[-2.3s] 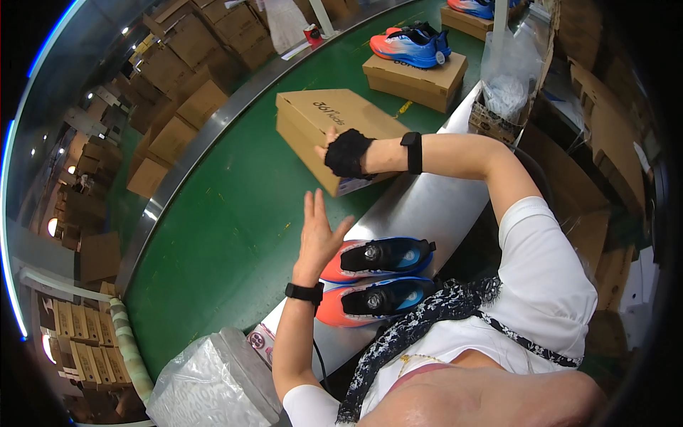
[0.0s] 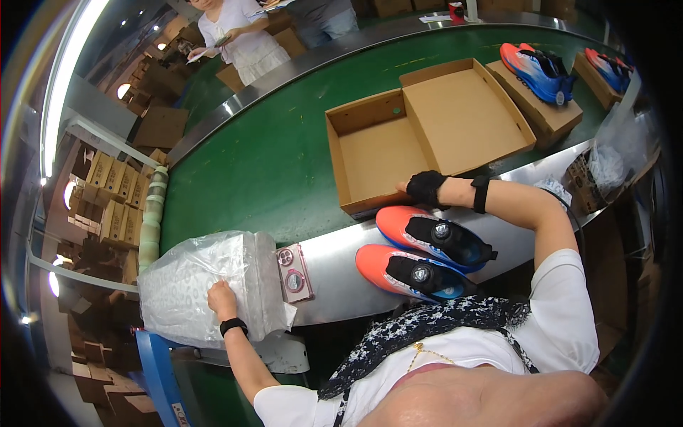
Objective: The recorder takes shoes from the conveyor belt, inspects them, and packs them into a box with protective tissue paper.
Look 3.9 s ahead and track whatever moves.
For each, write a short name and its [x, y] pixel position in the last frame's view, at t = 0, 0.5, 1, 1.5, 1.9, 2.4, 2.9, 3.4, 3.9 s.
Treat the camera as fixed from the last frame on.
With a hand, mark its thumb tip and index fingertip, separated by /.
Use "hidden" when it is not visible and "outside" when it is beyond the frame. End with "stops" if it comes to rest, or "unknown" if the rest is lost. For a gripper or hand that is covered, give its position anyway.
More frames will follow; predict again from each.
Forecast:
brown cardboard shoebox: [400, 149] [407, 178] stops
orange and blue sneaker: [414, 275] [414, 275] [414, 275] [414, 275] [414, 275] [414, 275] [406, 268] [402, 172] [356, 167]
white patterned tissue paper sheet: [203, 283] [205, 222] [303, 168] [376, 130] [416, 117] [429, 129] [437, 130] [422, 122] [408, 107]
left hand: [223, 281]/[221, 281] [176, 208]/[178, 203] [343, 116]/[325, 101] [350, 160]/[343, 138] [297, 186]/[269, 177] [293, 192]/[299, 193] [320, 188]/[325, 188] [283, 193]/[281, 190] [327, 148]/[327, 149]
right hand: [412, 198]/[408, 192] [383, 216]/[357, 175] [405, 105]/[412, 99] [527, 67]/[534, 59] [577, 91]/[585, 90] [566, 101]/[582, 103] [449, 295]/[450, 283] [449, 173]/[441, 181] [358, 170]/[366, 169]

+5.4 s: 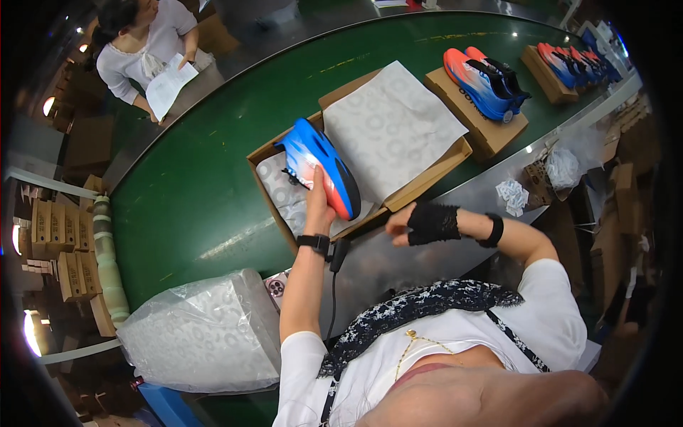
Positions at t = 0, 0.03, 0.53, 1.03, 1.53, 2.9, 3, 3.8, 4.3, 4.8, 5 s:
brown cardboard shoebox: [341, 171] [341, 171] [339, 162] [319, 177] [331, 172] [314, 170] [314, 166] [166, 375] [232, 422] hidden hidden
orange and blue sneaker: [322, 169] [320, 170] [336, 159] hidden hidden hidden hidden hidden hidden hidden hidden
brown cardboard shoebox: [477, 115] [477, 115] [477, 115] [477, 115] [477, 115] [477, 115] [477, 115] [456, 115] [429, 146] [398, 150] [398, 150]
orange and blue sneaker: [478, 88] [478, 88] [478, 88] [478, 88] [478, 88] [478, 88] [478, 88] [478, 88] [439, 113] [414, 117] [415, 128]
orange and blue sneaker: [497, 75] [497, 75] [497, 75] [497, 75] [497, 75] [497, 75] [497, 75] [497, 75] [460, 105] [432, 100] [433, 113]
left hand: [315, 171]/[325, 170] [316, 169]/[327, 169] [302, 192]/[309, 191] [296, 211]/[304, 217] [313, 219]/[316, 229] [294, 224]/[310, 215] [294, 224]/[312, 213] [203, 423]/[192, 396] [283, 225]/[263, 215] [357, 214]/[341, 195] [343, 206]/[329, 188]
right hand: [395, 244]/[390, 232] [400, 249]/[397, 238] [399, 191]/[399, 177] [387, 199]/[364, 186] [398, 201]/[376, 187] [379, 188]/[359, 175] [379, 185]/[358, 173] [490, 127]/[501, 135] [438, 166]/[441, 175] [417, 150]/[415, 124] [414, 145]/[410, 126]

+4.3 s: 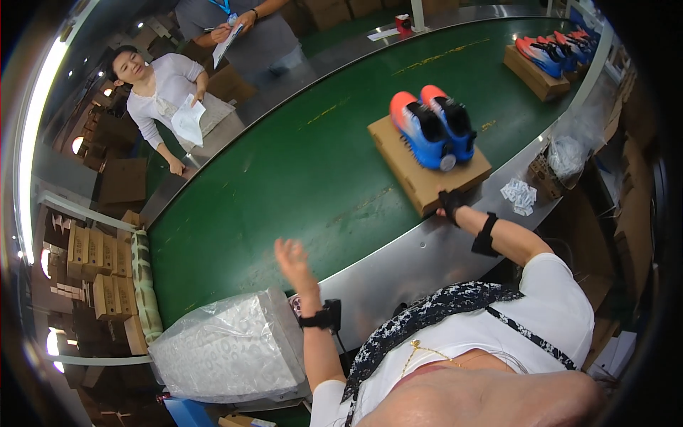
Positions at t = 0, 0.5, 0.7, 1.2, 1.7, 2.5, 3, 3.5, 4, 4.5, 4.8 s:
brown cardboard shoebox: [429, 165] [395, 173] [395, 173] [395, 173] [395, 173] [387, 172] [382, 175] [377, 174] [394, 167] stops
orange and blue sneaker: [419, 132] [388, 141] [385, 151] [371, 262] [383, 298] [388, 292] stops
orange and blue sneaker: [448, 121] [415, 120] [413, 132] [390, 223] [375, 263] [392, 255] stops
small white desiccant packet: hidden hidden hidden hidden hidden hidden hidden hidden hidden [512, 207] [509, 186]
left hand: [296, 248]/[280, 242] [362, 235]/[348, 220] [348, 228]/[335, 214] [348, 212]/[347, 204] [400, 245]/[393, 245] [383, 226]/[362, 211] [377, 220]/[356, 214] [361, 214]/[352, 213] [357, 233]/[346, 221] [254, 283]/[249, 278] [233, 348]/[232, 349]
right hand: [441, 183]/[447, 191] [411, 171]/[407, 147] [404, 166]/[400, 149] [410, 270]/[400, 258] [423, 284]/[419, 274] [408, 217]/[399, 202] [406, 217]/[395, 203] [424, 193]/[423, 162] [504, 207]/[509, 199] [510, 214]/[514, 207] [505, 189]/[507, 185]

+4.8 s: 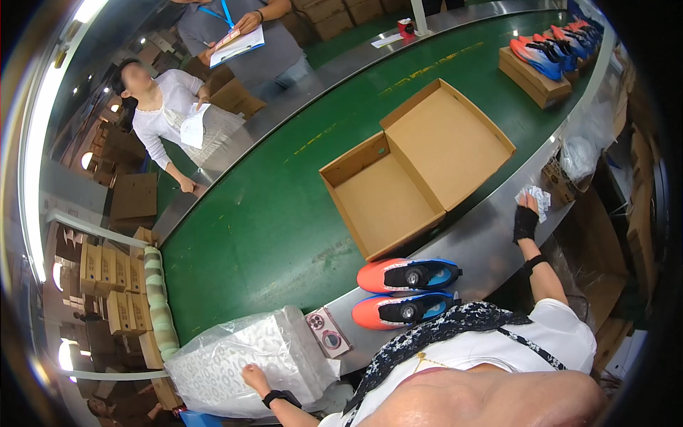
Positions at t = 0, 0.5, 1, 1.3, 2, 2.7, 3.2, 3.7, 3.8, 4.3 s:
brown cardboard shoebox: [403, 181] [399, 183] [400, 189] [396, 201] [396, 201] [396, 201] [396, 201] [396, 201] [396, 201] [380, 177]
orange and blue sneaker: [402, 311] [402, 311] [402, 311] [402, 311] [402, 311] [397, 311] [395, 297] [361, 214] [364, 223] [370, 259]
white patterned tissue paper sheet: [245, 363] [250, 363] [246, 365] [267, 296] [406, 175] [415, 163] [394, 167] [401, 164] [400, 162] [396, 177]
small white desiccant packet: [523, 196] [378, 240] [378, 240] [378, 240] [378, 240] [378, 240] [378, 240] hidden hidden hidden
left hand: [250, 362]/[249, 364] [270, 359]/[266, 365] [214, 371]/[217, 372] [233, 291]/[237, 288] [337, 243]/[320, 224] [350, 246]/[350, 244] [318, 244]/[317, 245] [312, 221]/[317, 216] [329, 212]/[336, 206] [390, 243]/[385, 234]
right hand: [519, 197]/[521, 193] [407, 248]/[395, 234] [398, 247]/[388, 244] [377, 280]/[352, 242] [512, 114]/[529, 119] [448, 296]/[448, 290] [446, 294]/[450, 290] [380, 231]/[384, 230] [376, 243]/[380, 238] [436, 212]/[441, 196]

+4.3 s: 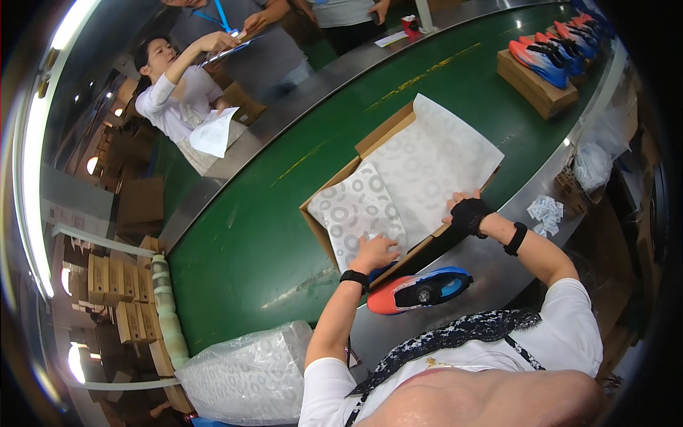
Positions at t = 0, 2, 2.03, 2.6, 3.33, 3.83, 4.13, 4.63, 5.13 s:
brown cardboard shoebox: [390, 208] [342, 228] [336, 231] [339, 255] outside hidden hidden hidden hidden
white patterned tissue paper sheet: [406, 187] [338, 252] [338, 252] hidden hidden hidden hidden hidden hidden
left hand: [399, 256]/[394, 246] [312, 262]/[321, 258] [299, 270]/[310, 265] [317, 270]/[332, 262] outside/[247, 418] [367, 254]/[356, 244] [393, 265]/[385, 261] [408, 233]/[406, 232] [420, 304]/[396, 278]
right hand: [447, 225]/[452, 207] [416, 242]/[409, 224] [414, 246]/[402, 225] [401, 244]/[383, 233] [491, 225]/[496, 209] [493, 229]/[497, 216] [496, 232]/[501, 219] stops

